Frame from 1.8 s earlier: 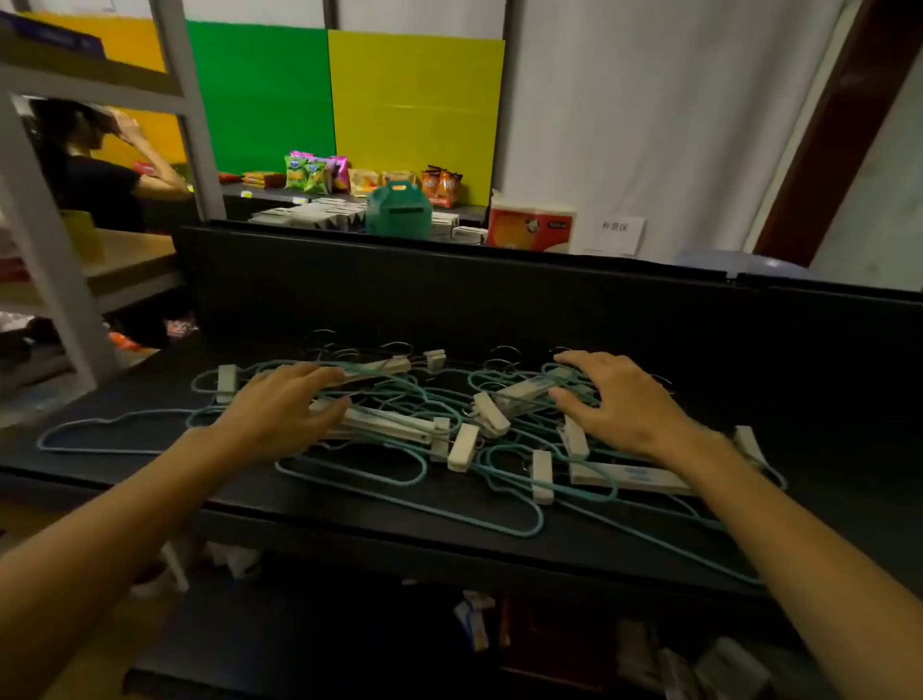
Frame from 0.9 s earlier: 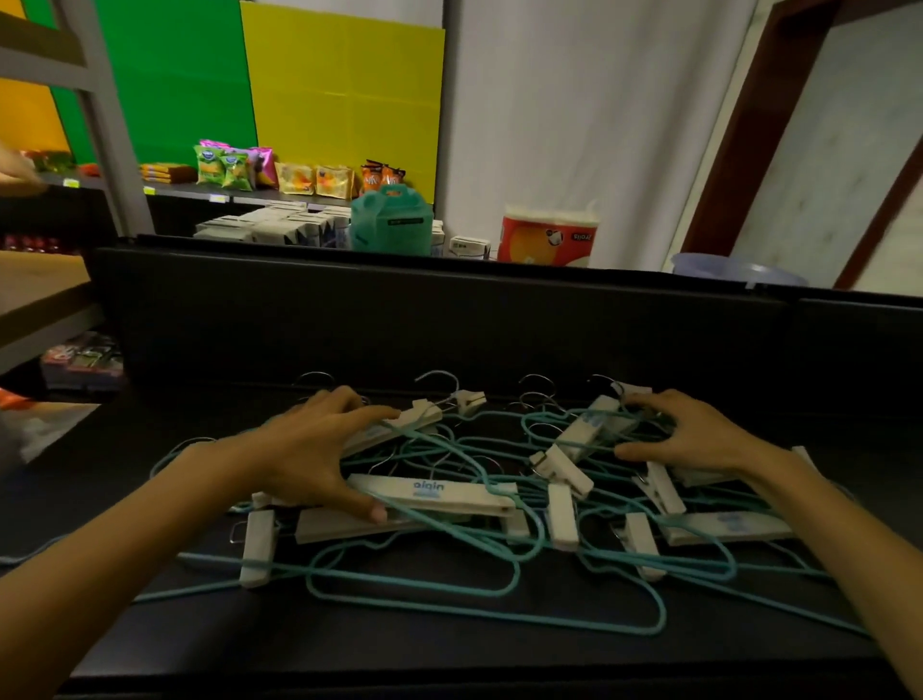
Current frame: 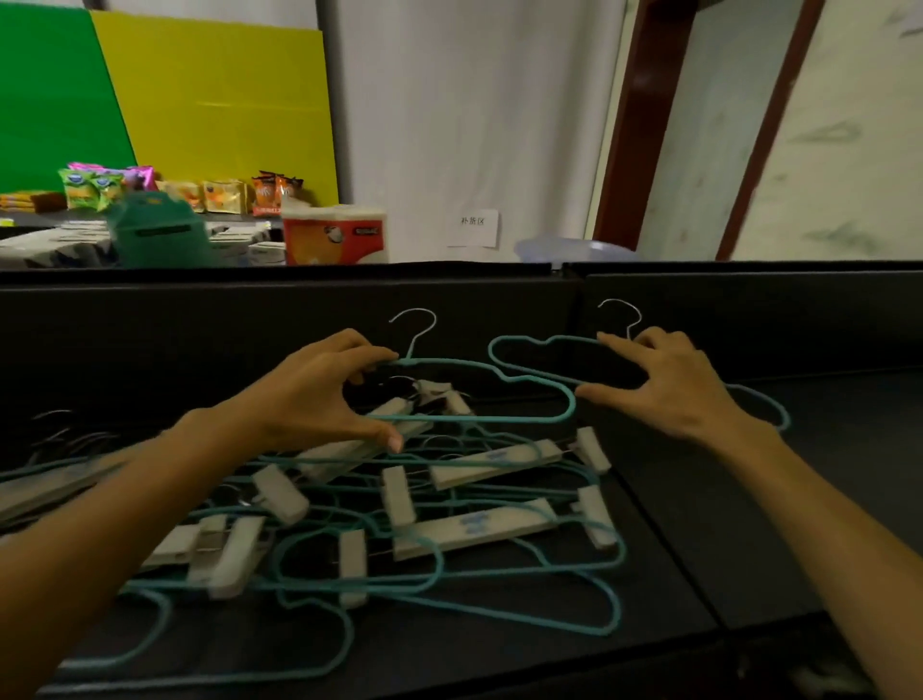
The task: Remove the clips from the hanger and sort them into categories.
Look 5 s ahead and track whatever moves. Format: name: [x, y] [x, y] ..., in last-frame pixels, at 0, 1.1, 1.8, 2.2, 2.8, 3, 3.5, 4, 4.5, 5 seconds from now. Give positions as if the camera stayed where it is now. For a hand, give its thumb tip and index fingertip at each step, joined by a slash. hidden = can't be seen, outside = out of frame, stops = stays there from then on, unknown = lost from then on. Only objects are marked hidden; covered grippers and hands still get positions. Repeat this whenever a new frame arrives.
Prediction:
teal wire hanger: [418, 393] [716, 442] stops
teal wire hanger: [635, 375] [813, 440] [728, 443] [714, 436] stops
teal wire hanger: hidden hidden hidden hidden [413, 443] [403, 444] [426, 378] [525, 397] [816, 447] [732, 442]
white clip hanger: [361, 433] [361, 433] [361, 433] [361, 433] [361, 433] [361, 433] [361, 433] [362, 403] [614, 344] [708, 327]
left hand: [408, 441]/[406, 347] [726, 459]/[680, 394] [669, 445]/[626, 393] [585, 430]/[551, 398] [239, 516]/[232, 463] [196, 542]/[212, 480] [287, 477]/[293, 432] [364, 413]/[348, 408] [612, 365]/[592, 350] [686, 355]/[669, 330]
right hand: [585, 386]/[600, 330] [791, 430]/[790, 395] [714, 442]/[713, 411] [618, 424]/[600, 383] [403, 468]/[424, 396] [394, 461]/[409, 404] [426, 409]/[446, 340] [516, 429]/[541, 352] [815, 472]/[839, 419] [740, 454]/[748, 410]

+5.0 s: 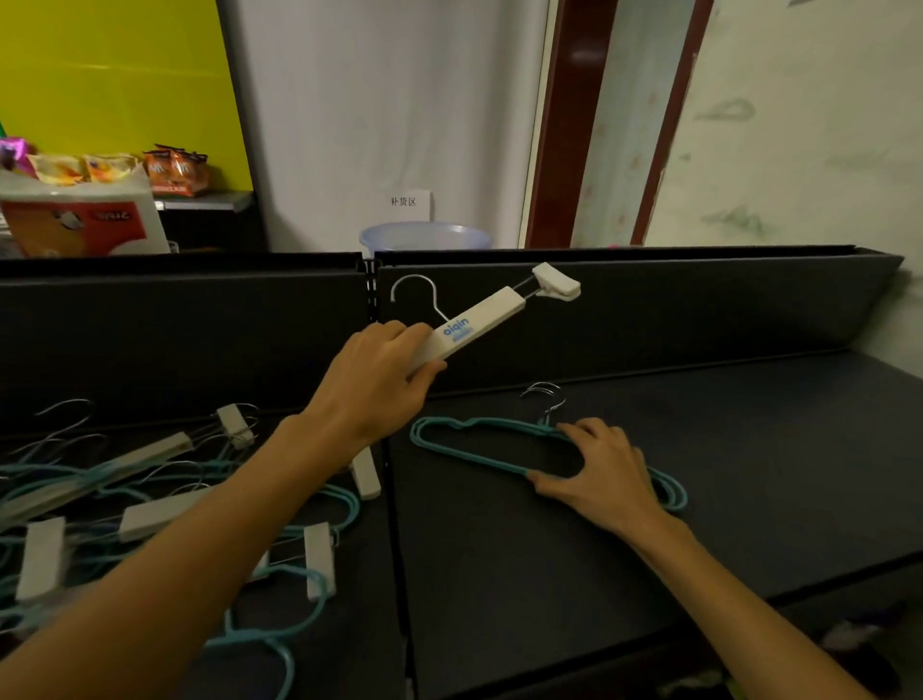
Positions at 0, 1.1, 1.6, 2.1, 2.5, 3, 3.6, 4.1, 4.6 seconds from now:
teal wire hanger: [545, 450] [522, 439] stops
white clip hanger: [454, 332] [765, 406] [869, 395] [873, 380] stops
white clip hanger: [170, 512] [170, 512] [170, 512] [170, 512] [170, 512] [170, 512] [212, 498] [216, 436] [190, 476]
left hand: [443, 363]/[434, 334] [779, 420]/[769, 394] [900, 400]/[879, 379] [871, 389]/[846, 356] [678, 468]/[638, 419] outside/[101, 645] outside outside outside
right hand: [526, 470]/[557, 416] [896, 449]/[908, 424] outside outside [766, 448]/[743, 395] [332, 666]/[344, 539] [170, 517]/[178, 494] [203, 448]/[202, 410] [170, 482]/[179, 436]

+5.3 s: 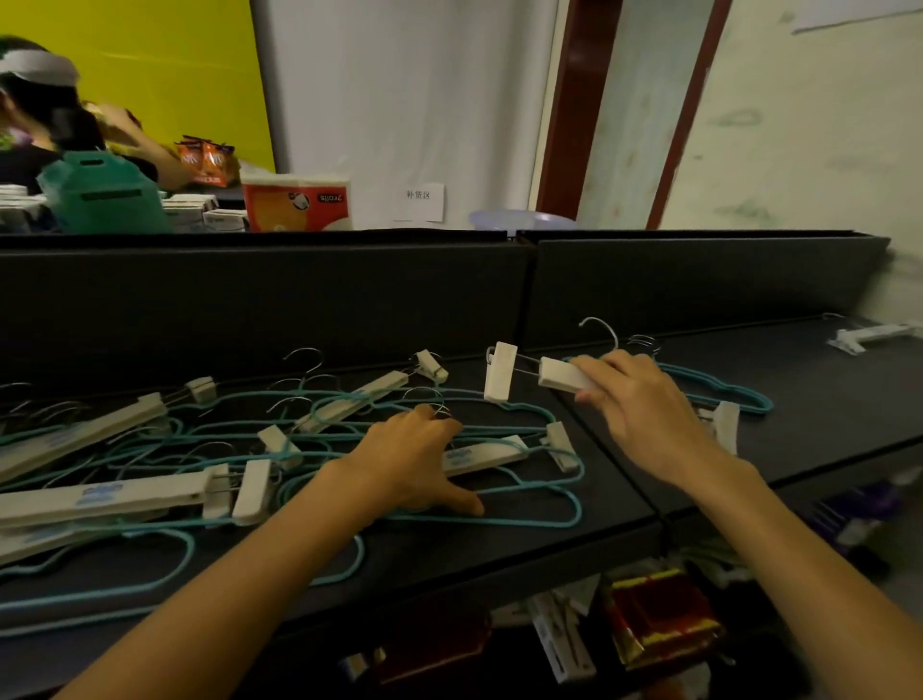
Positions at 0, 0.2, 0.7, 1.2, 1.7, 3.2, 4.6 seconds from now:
white clip hanger: [598, 385] [616, 377] [767, 364] [796, 346] [791, 347] outside [885, 329]
teal wire hanger: [433, 465] [457, 447] [592, 395] [625, 359] [653, 367] [663, 379] [663, 379]
white clip hanger: [464, 459] [470, 457] [580, 417] stops
left hand: [484, 505]/[461, 419] [515, 482]/[493, 405] [654, 420]/[621, 350] [661, 376]/[647, 326] [681, 380]/[663, 341] [857, 347]/[833, 324] [772, 378]/[732, 355]
right hand: [579, 393]/[572, 362] [599, 386]/[589, 354] [759, 366]/[747, 337] [782, 347]/[773, 325] [776, 347]/[772, 326] outside/[920, 324] [808, 355]/[775, 332]

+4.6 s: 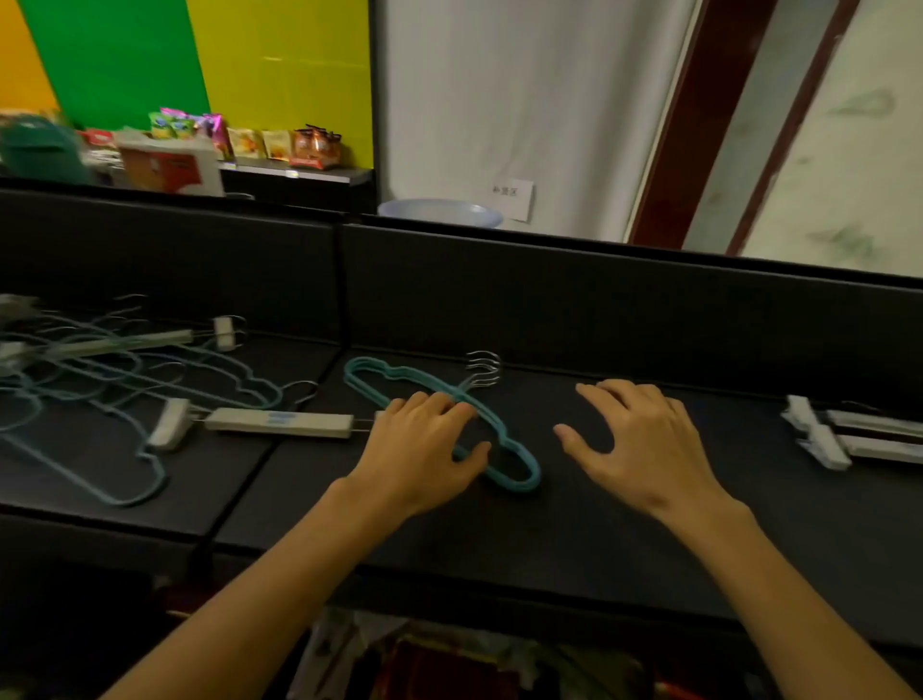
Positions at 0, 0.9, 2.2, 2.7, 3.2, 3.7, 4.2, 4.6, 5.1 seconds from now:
white clip hanger: [280, 423] [276, 422] [323, 491] [585, 529] [600, 473] [605, 490] outside outside [900, 420]
teal wire hanger: [187, 375] [187, 375] [299, 405] [435, 406] [447, 410] [439, 409] [456, 425] stops
left hand: [496, 443]/[481, 400] [120, 385]/[138, 354] [245, 433]/[308, 357] [407, 437]/[441, 369] [418, 430]/[453, 374] [435, 424]/[469, 358] [748, 527]/[740, 476] [813, 470]/[797, 435] [788, 401]/[775, 382]
right hand: [560, 428]/[579, 389] [252, 420]/[258, 389] [283, 494]/[312, 449] [559, 537]/[574, 486] [572, 479]/[590, 438] [578, 493]/[595, 451] outside outside outside/[879, 391]

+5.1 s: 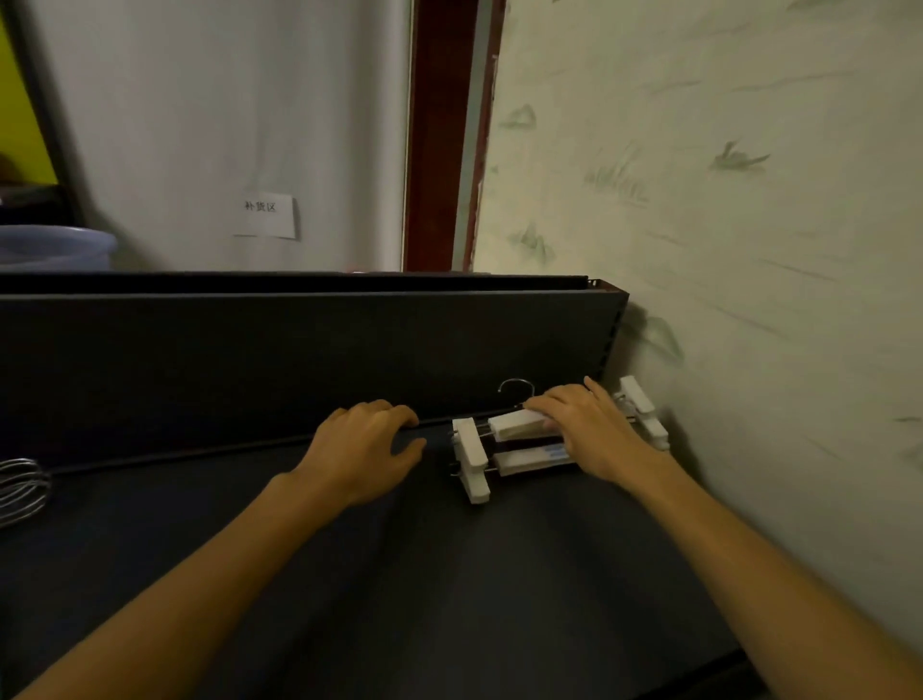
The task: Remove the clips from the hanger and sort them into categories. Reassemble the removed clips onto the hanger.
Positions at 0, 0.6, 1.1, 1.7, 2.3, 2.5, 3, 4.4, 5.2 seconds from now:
left hand: [426, 437]/[422, 413] [442, 466]/[425, 431] outside unknown
right hand: [562, 429]/[523, 396] [552, 422]/[546, 380] outside/[39, 568] unknown

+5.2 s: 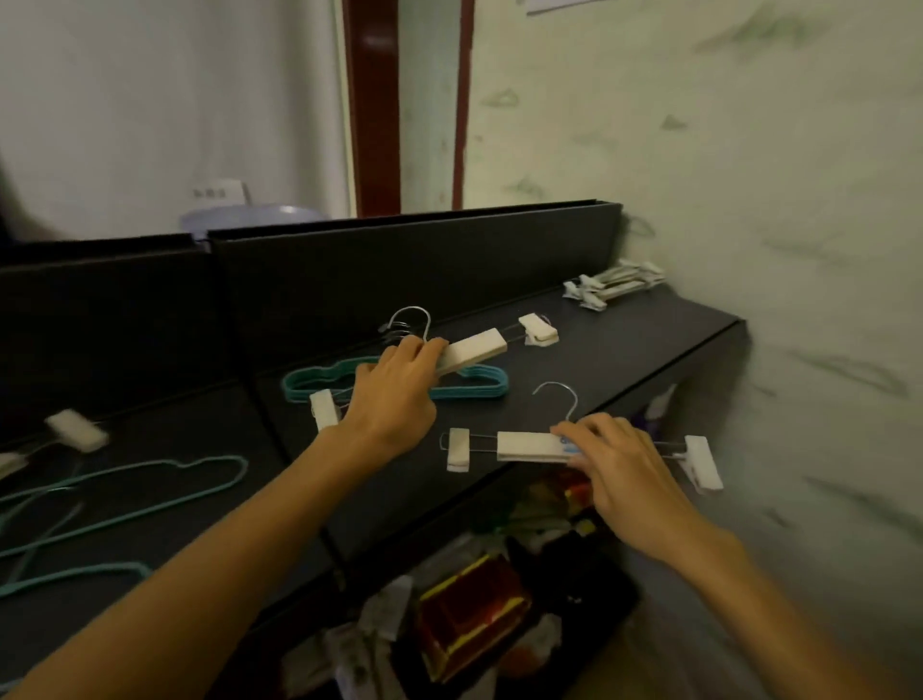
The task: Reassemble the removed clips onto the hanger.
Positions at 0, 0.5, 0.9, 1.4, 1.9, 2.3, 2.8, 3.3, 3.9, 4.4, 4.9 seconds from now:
white clip hanger: [440, 361] [554, 278] [572, 241] [581, 237] [610, 249] [610, 266] [608, 264] [608, 264] hidden hidden hidden
white clip hanger: [565, 449] [656, 347] [644, 280] [595, 272] [606, 273] [606, 273] [606, 273] [606, 273] hidden hidden hidden
left hand: [421, 388]/[442, 335] [553, 289]/[555, 259] [573, 247]/[573, 224] [583, 243]/[577, 220] [614, 252]/[608, 235] [619, 267]/[609, 261] [611, 259]/[585, 252] [539, 331]/[504, 316] [150, 673]/[64, 667] outside outside
right hand: [576, 462]/[551, 424] [669, 354]/[647, 329] [654, 283]/[639, 268] [609, 272]/[587, 260] [657, 241]/[648, 231] [675, 244]/[666, 232] [636, 242]/[625, 226] [573, 300]/[555, 278] [303, 508]/[271, 457] outside outside

